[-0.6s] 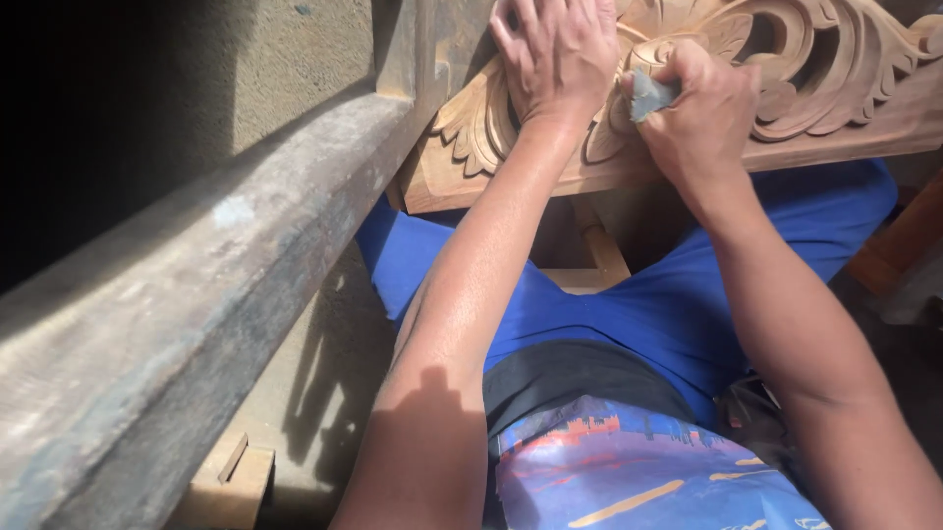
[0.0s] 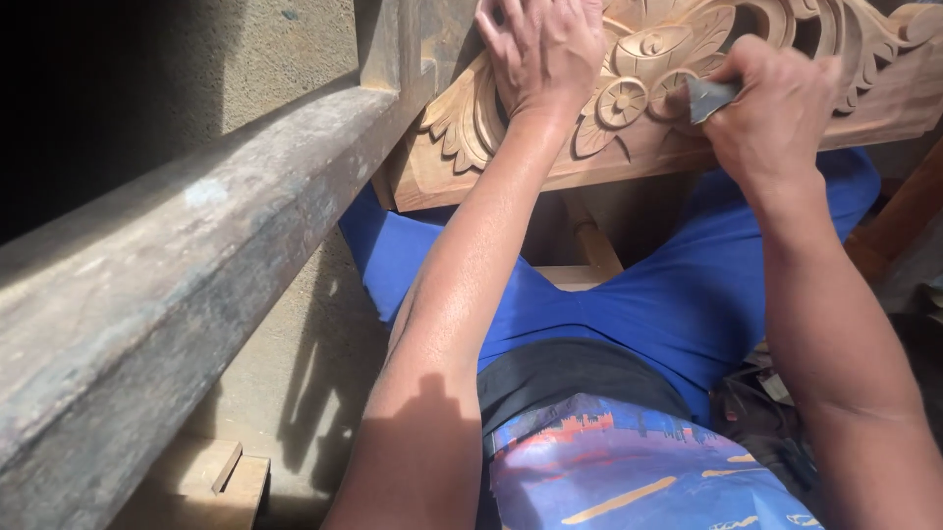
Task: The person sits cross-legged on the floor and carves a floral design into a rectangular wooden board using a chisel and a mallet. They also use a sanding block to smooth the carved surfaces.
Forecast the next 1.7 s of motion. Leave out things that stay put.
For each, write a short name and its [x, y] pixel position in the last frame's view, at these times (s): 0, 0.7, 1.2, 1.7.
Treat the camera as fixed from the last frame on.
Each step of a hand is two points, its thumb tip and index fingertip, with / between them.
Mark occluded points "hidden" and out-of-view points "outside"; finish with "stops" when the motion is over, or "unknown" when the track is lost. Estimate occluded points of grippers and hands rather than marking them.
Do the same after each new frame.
gray folded sandpaper piece: [709, 99] [677, 124] [667, 120] [684, 129]
right hand: [697, 75]/[718, 88] [662, 107]/[681, 113] [642, 94]/[683, 110] [656, 110]/[689, 111]

